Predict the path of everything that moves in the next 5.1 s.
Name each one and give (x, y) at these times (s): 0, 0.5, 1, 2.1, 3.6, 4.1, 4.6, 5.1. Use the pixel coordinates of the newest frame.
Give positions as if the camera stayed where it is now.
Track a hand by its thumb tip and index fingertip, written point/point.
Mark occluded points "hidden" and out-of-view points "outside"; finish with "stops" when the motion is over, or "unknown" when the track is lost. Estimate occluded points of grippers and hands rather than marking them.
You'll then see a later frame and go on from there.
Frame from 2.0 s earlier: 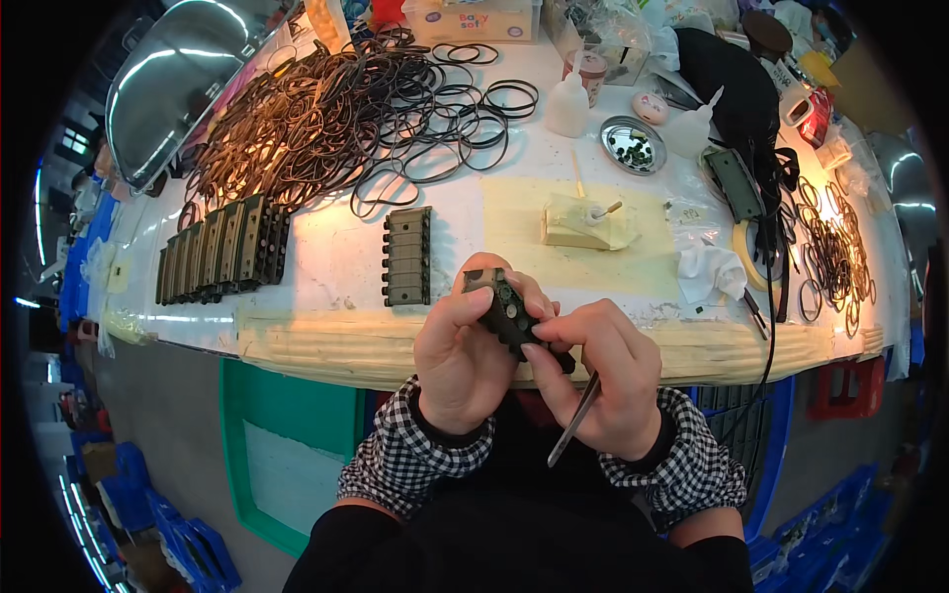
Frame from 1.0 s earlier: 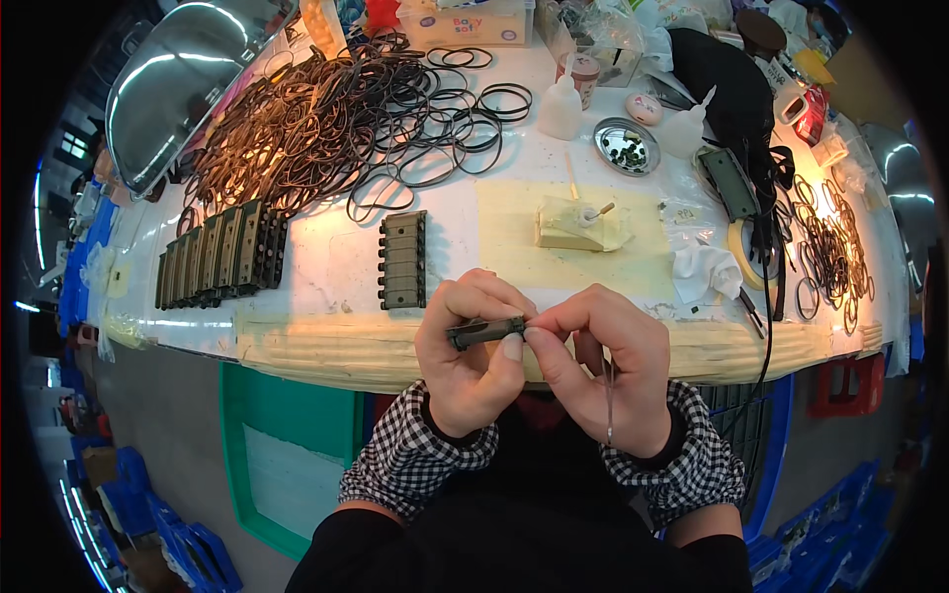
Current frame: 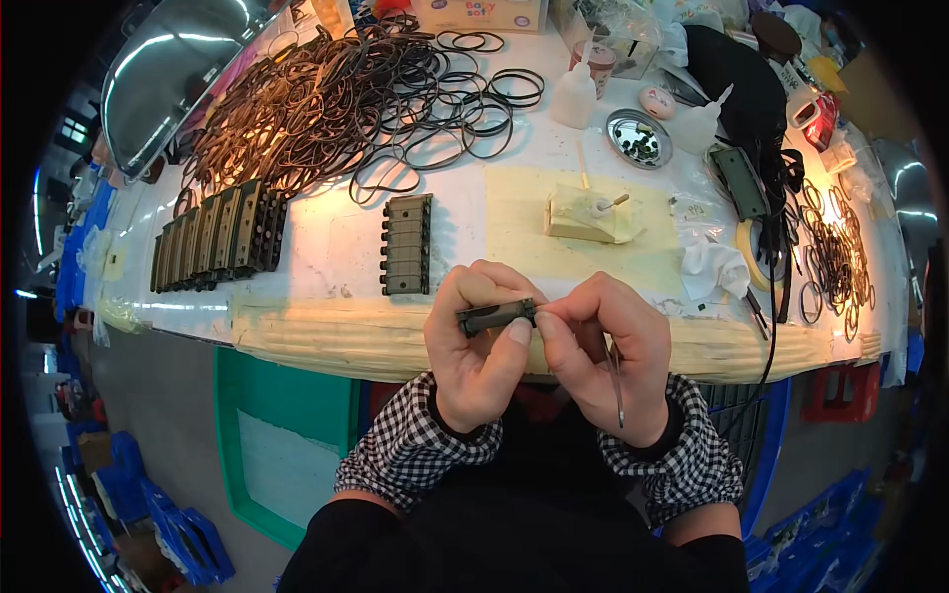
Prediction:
olive green toy tank chassis: (497, 316) (506, 322) (505, 301) (508, 322) (511, 322) (513, 324) (524, 340) (523, 347)
metal tweezers: (617, 377) (625, 372) (627, 347) (629, 389) (615, 366) (617, 361) (629, 366) (626, 367)
black rubber track loop: (531, 310) (541, 311) (542, 292) (524, 330) (528, 323) (530, 326) (537, 340) (537, 347)
left hand: (525, 328)/(510, 308) (536, 327)/(518, 310) (526, 315)/(520, 288) (478, 306)/(505, 298) (469, 284)/(503, 294) (473, 293)/(503, 299) (484, 290)/(505, 310) (476, 297)/(508, 312)
right hand: (540, 333)/(554, 323) (546, 328)/(556, 325) (550, 311)/(556, 308) (610, 418)/(578, 337) (554, 365)/(552, 314) (554, 360)/(551, 319) (560, 359)/(563, 321) unknown

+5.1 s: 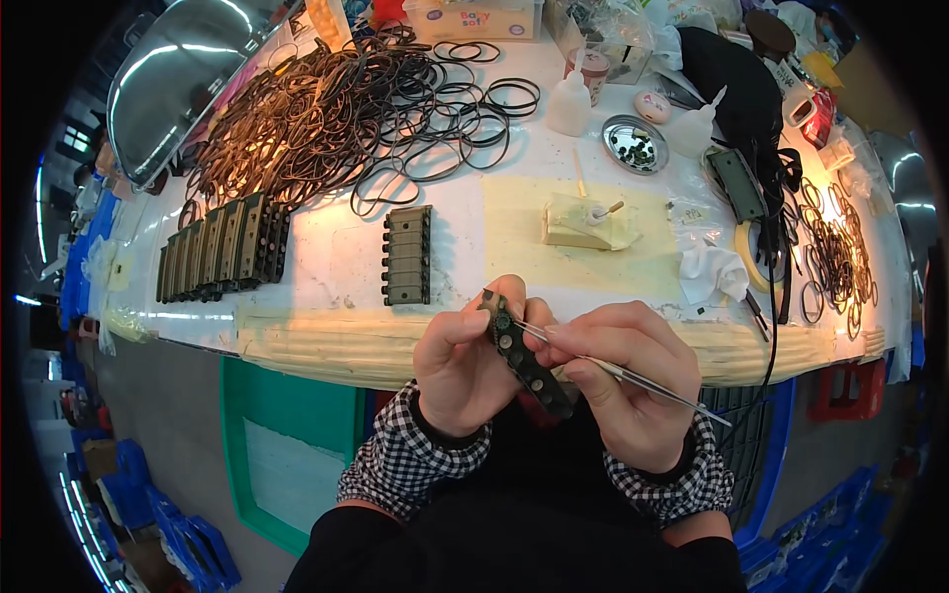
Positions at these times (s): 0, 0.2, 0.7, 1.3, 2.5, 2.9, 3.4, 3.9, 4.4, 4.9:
olive green toy tank chassis: (520, 354) (522, 354) (520, 351) (514, 341) (501, 298) (494, 288) (501, 292) (487, 282) (488, 287) (451, 275)
metal tweezers: (621, 372) (620, 372) (617, 372) (614, 357) (566, 382) (571, 382) (631, 329) (585, 393) (558, 398) (668, 371)
black rubber track loop: (534, 354) (535, 355) (532, 353) (524, 340) (514, 279) (520, 282) (533, 294) (506, 266) (505, 271) (470, 262)
left hand: (474, 306)/(505, 321) (475, 310)/(507, 317) (478, 319)/(499, 323) (464, 301)/(489, 304) (449, 267)/(476, 251) (471, 261)/(489, 248) (506, 291)/(516, 270) (434, 253)/(465, 227) (442, 253)/(472, 236) (406, 238)/(434, 226)

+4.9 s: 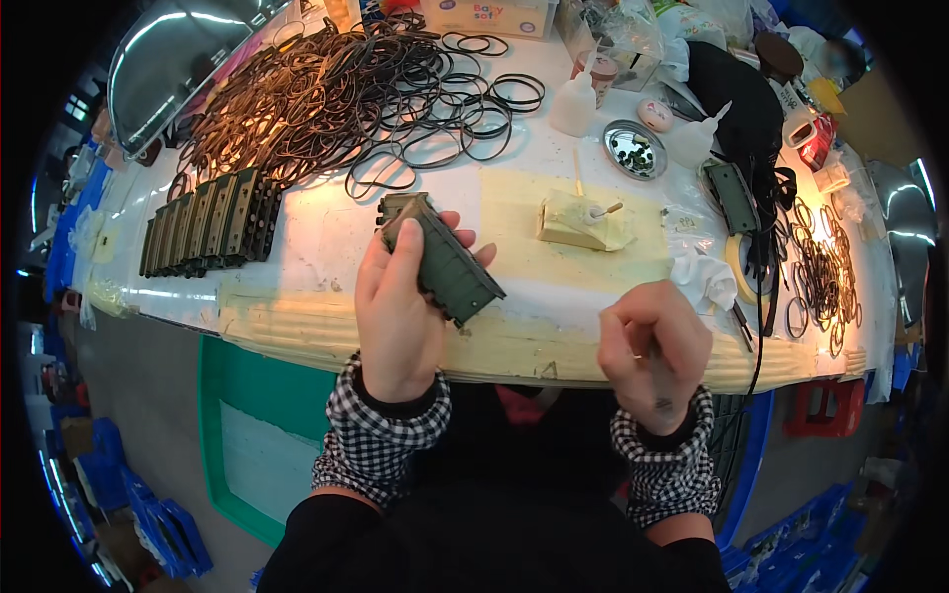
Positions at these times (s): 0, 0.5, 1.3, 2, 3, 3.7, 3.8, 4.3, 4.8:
olive green toy tank chassis: (445, 264) (485, 273) (506, 289) (512, 291) (515, 294) (526, 335) (529, 336) (545, 344) (522, 326)
metal tweezers: (657, 374) (583, 389) (594, 383) (632, 340) (645, 368) (639, 342) (643, 340) (671, 342) (651, 369)
black rubber track loop: (466, 252) (508, 261) (533, 287) (547, 305) (556, 316) (557, 315) (559, 313) (574, 321) (561, 314)
left hand: (403, 223)/(432, 213) (447, 241)/(475, 217) (477, 236)/(515, 236) (493, 277)/(512, 244) (515, 305)/(519, 268) (528, 307)/(558, 277) (534, 310)/(561, 282) (522, 314)/(566, 294) (539, 314)/(559, 279)
right hand: (600, 325)/(609, 318) (549, 322)/(561, 311) (567, 350)/(578, 338) (562, 318)/(563, 296) (576, 332)/(595, 308) (563, 331)/(569, 328) (568, 328)/(571, 324) (590, 325)/(582, 318) (568, 339)/(576, 326)

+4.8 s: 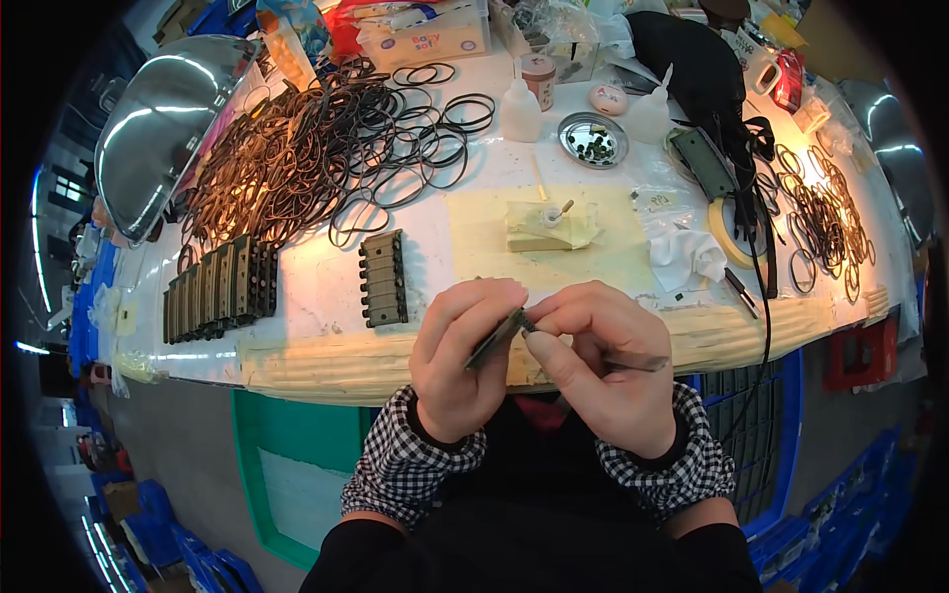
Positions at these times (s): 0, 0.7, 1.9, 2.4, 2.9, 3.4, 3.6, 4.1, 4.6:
olive green toy tank chassis: (495, 339) (483, 321) (482, 341) (488, 345) (488, 342) (497, 350) stops
metal tweezers: (627, 360) (537, 443) (510, 457) (545, 434) (533, 403) (521, 409) (512, 419) (516, 413) (524, 406)
black rubber track loop: (528, 322) (487, 337) (475, 352) (495, 380) (498, 378) stops
left hand: (514, 325)/(518, 289) (480, 338)/(499, 296) (447, 324)/(490, 290) (446, 319)/(486, 296) (458, 333)/(494, 305) (471, 324)/(502, 305) (477, 321)/(504, 306) (476, 329)/(497, 317) (474, 332)/(488, 316)
right hand: (537, 345)/(542, 331) (499, 367)/(516, 366) (486, 384)/(507, 377) (521, 354)/(529, 331) (529, 356)/(539, 348) (541, 361)/(544, 348) (542, 362)/(546, 349) (543, 366)/(546, 354) (530, 362)/(530, 333)

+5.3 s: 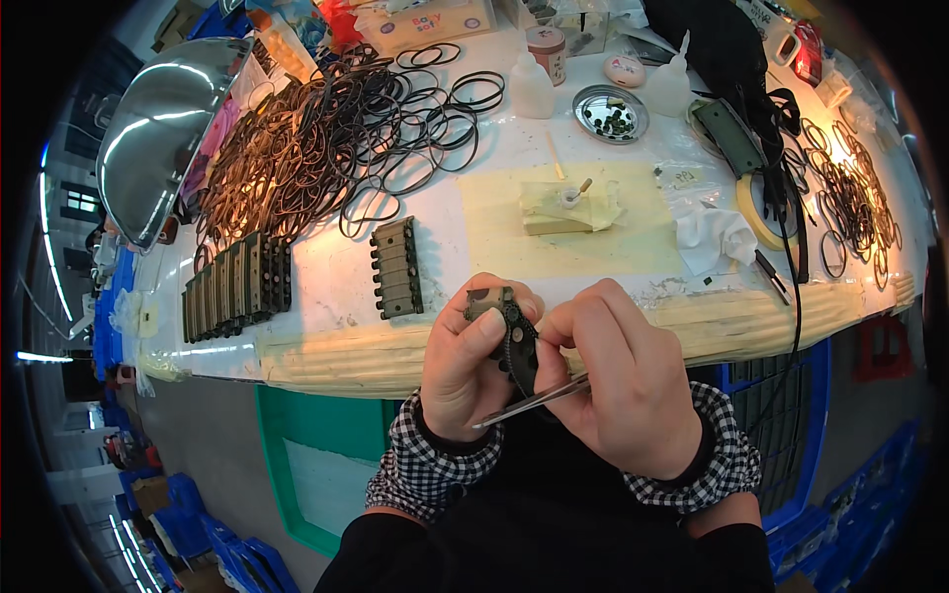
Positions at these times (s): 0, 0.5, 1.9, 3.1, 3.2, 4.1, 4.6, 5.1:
olive green toy tank chassis: (512, 338) (506, 336) (502, 303) (480, 332) (475, 331) (483, 318) stops
metal tweezers: (540, 399) (532, 430) (531, 405) (565, 469) (568, 463) (582, 416) (590, 423) (598, 426)
black rubber track loop: (515, 356) (506, 349) (509, 304) (482, 338) (480, 333) (499, 312) stops
left hand: (484, 322)/(507, 298) (476, 310)/(493, 287) (478, 291)/(505, 262) (424, 300)/(456, 295) (411, 293)/(450, 292) (437, 276)/(469, 276) (451, 280)/(484, 276) (438, 281)/(471, 278)
right hand: (558, 350)/(560, 337) (556, 349)/(538, 320) (517, 332)/(527, 324) (542, 413)/(532, 393) (555, 403)/(532, 379) (572, 370)/(551, 351) (581, 380)/(561, 355) (566, 376)/(556, 362)

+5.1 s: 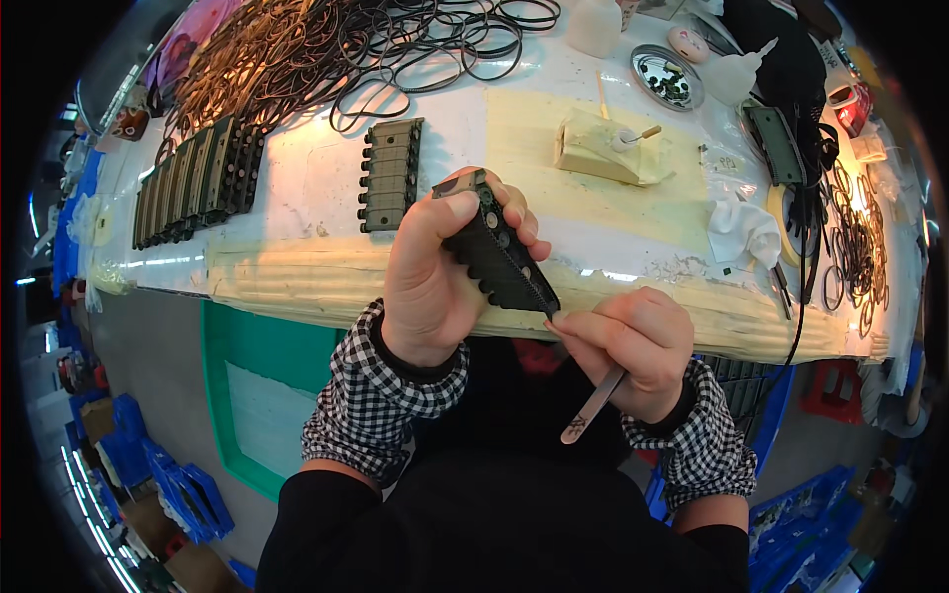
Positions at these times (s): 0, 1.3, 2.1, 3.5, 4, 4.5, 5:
olive green toy tank chassis: (494, 249) (475, 242) (486, 254) (516, 258) (517, 267) (523, 263) (566, 252)
metal tweezers: (598, 400) (614, 337) (589, 387) (677, 313) (647, 319) (643, 298) (672, 303)
black rubber track loop: (517, 248) (500, 239) (498, 251) (536, 269) (533, 274) (540, 271) (583, 256)
left hand: (452, 194)/(493, 198) (419, 191)/(460, 185) (414, 194)/(464, 193) (484, 241)/(509, 235) (466, 238)/(511, 241) (487, 245)/(515, 235) (525, 199)/(574, 214)
right hand: (567, 336)/(566, 319) (530, 322)/(553, 303) (525, 341)/(553, 292) (608, 312)/(615, 246) (572, 319)/(580, 256) (576, 282)/(578, 258) (621, 263)/(632, 229)

